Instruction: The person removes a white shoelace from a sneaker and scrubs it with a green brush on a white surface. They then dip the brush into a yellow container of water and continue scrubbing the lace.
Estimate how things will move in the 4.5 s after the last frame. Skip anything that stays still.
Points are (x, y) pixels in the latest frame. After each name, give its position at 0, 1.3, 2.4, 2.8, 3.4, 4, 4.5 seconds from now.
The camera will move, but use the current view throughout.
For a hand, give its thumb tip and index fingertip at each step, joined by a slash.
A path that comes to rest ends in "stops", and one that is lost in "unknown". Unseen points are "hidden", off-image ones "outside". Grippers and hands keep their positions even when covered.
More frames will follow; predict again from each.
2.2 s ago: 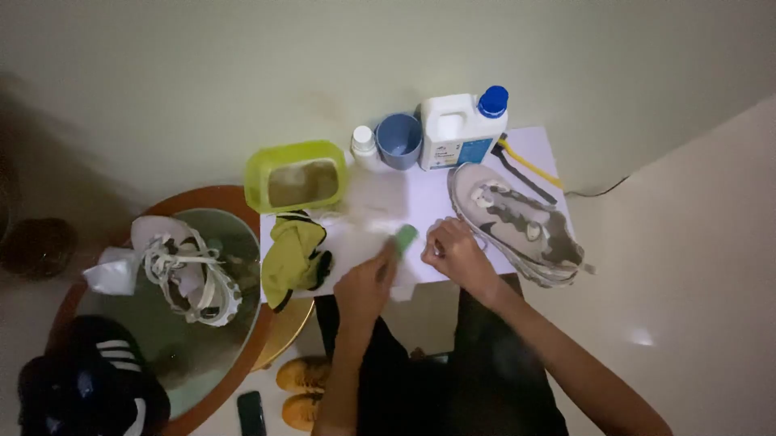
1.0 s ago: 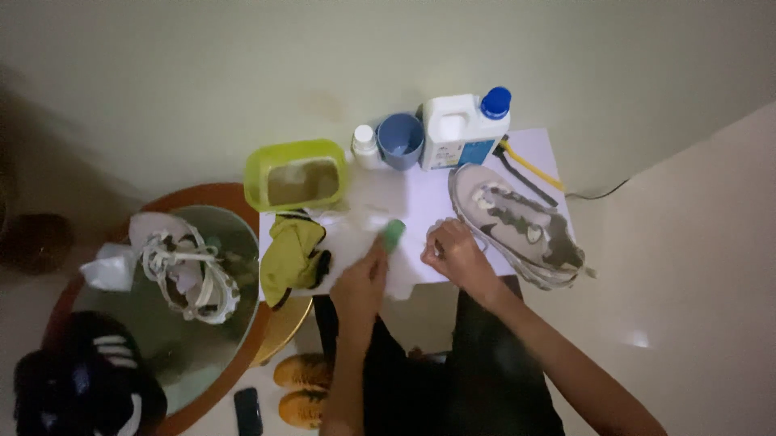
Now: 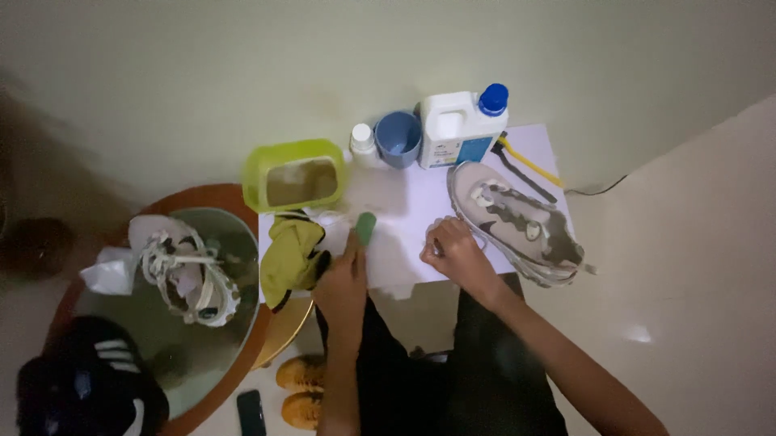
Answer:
green brush: (363, 233) (407, 245) (364, 229) (401, 239) (407, 244) (406, 246) (310, 174)
white shoelace: (410, 240) (428, 231) (410, 240) (422, 239) (427, 229) (425, 229) (411, 241)
left hand: (359, 255)/(353, 238) (401, 261)/(400, 247) (361, 251)/(357, 234) (395, 260)/(396, 243) (403, 261)/(402, 255) (397, 259)/(400, 260) (298, 191)/(299, 177)

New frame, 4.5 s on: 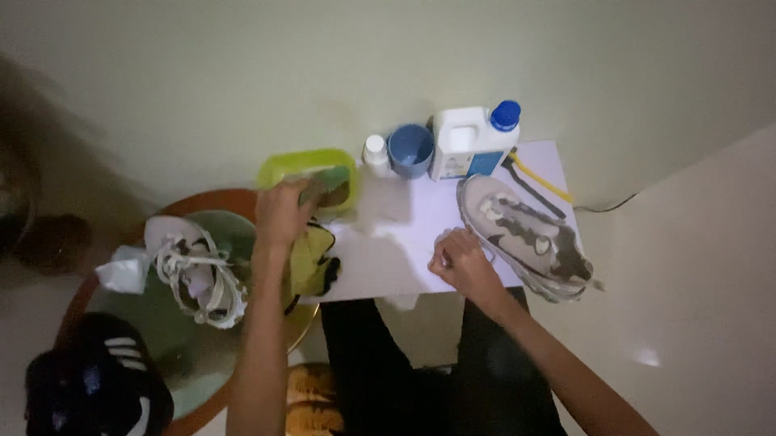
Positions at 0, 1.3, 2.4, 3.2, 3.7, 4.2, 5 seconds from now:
green brush: (325, 183) (380, 245) (368, 241) (414, 256) (409, 247) (379, 243) (401, 252)
left hand: (313, 199)/(314, 186) (379, 266)/(368, 247) (365, 262)/(358, 246) (410, 275)/(406, 263) (402, 273)/(399, 254) (375, 263)/(373, 249) (395, 271)/(390, 271)

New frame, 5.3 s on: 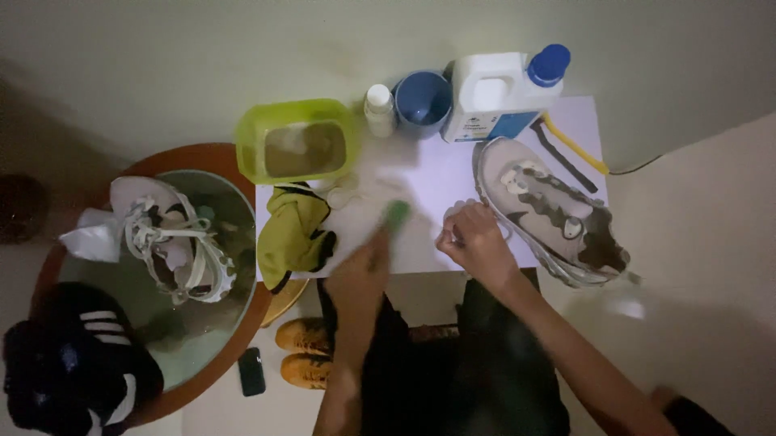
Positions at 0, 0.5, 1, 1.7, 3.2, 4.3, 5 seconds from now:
green brush: (393, 222) (421, 231) (365, 208) (427, 232) (426, 236) (376, 209) (420, 224)
white shoelace: (429, 228) (407, 207) (422, 219) (407, 210) (410, 214) (428, 220) (442, 227)
left hand: (383, 243)/(375, 267) (411, 247)/(408, 251) (366, 235)/(364, 238) (419, 248)/(417, 256) (413, 252)/(418, 235) (371, 236)/(364, 215) (411, 256)/(409, 246)

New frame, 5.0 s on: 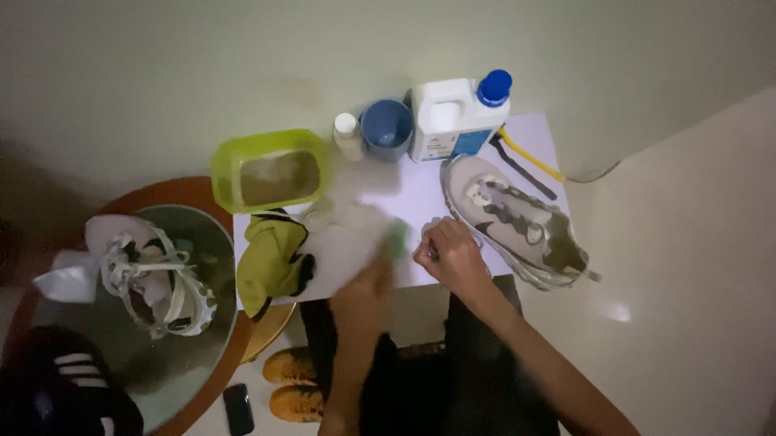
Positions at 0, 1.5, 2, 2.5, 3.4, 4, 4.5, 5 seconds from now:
green brush: (394, 241) (389, 239) (356, 231) (394, 241) (403, 242) (403, 240) (346, 224) (382, 238)
white shoelace: (416, 242) (414, 241) (405, 237) (419, 240) (386, 227) (387, 226) (401, 234) (410, 242)
left hand: (388, 273)/(385, 264) (379, 256)/(377, 242) (350, 255)/(345, 236) (387, 268)/(384, 267) (389, 266)/(395, 244) (395, 252)/(397, 258) (348, 252)/(341, 240) (372, 264)/(370, 257)

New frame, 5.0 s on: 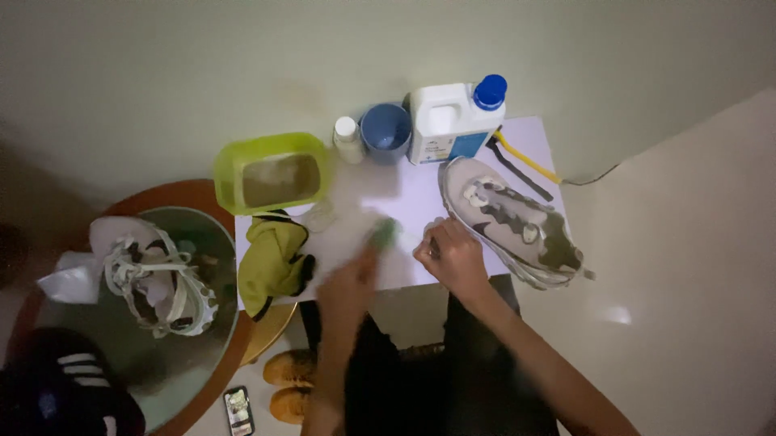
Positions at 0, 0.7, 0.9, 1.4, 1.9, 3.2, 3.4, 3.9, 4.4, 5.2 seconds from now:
green brush: (381, 239) (347, 226) (385, 235) (381, 233) (359, 226) (347, 228) (349, 238) (357, 245) stops
white shoelace: (409, 242) (398, 236) (411, 241) (407, 241) (399, 235) (397, 236) (399, 233) (408, 237) (396, 224) (396, 219)
left hand: (372, 265)/(369, 258) (342, 247)/(335, 233) (384, 253)/(379, 250) (373, 259)/(370, 251) (353, 243)/(351, 259) (343, 251)/(343, 247) (345, 257)/(339, 236) (350, 266)/(345, 241) (352, 266)/(345, 242) (351, 260)/(341, 237)
right hand: (425, 240)/(429, 243) (421, 242)/(428, 240) (424, 243)/(429, 242) (424, 240)/(429, 243) (423, 243)/(430, 245) (423, 242)/(428, 243) (420, 244)/(423, 243) (421, 239)/(427, 240) (408, 214)/(407, 214) (410, 228)/(404, 220)

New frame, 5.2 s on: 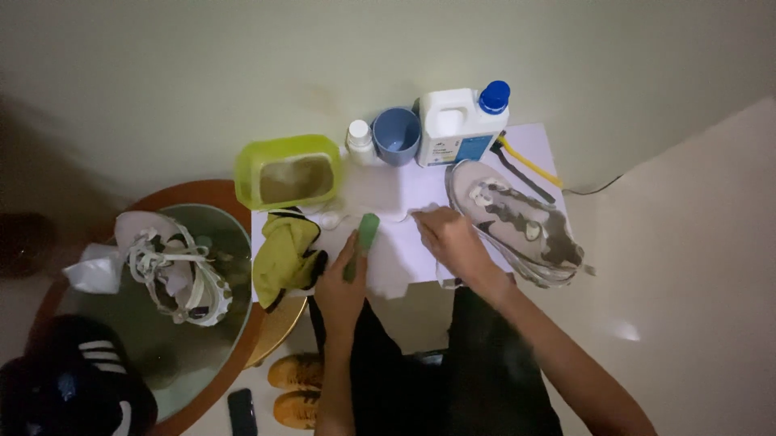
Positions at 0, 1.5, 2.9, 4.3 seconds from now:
green brush: (364, 237) (387, 245) (376, 250) (345, 233)
white shoelace: (406, 216) (430, 239) (432, 230) (424, 234)
left hand: (363, 252)/(353, 231) (379, 259)/(377, 236) (371, 270)/(363, 255) (344, 255)/(332, 237)
right hand: (419, 224)/(413, 217) (408, 267)/(408, 262) (424, 246)/(419, 247) (424, 246)/(420, 246)

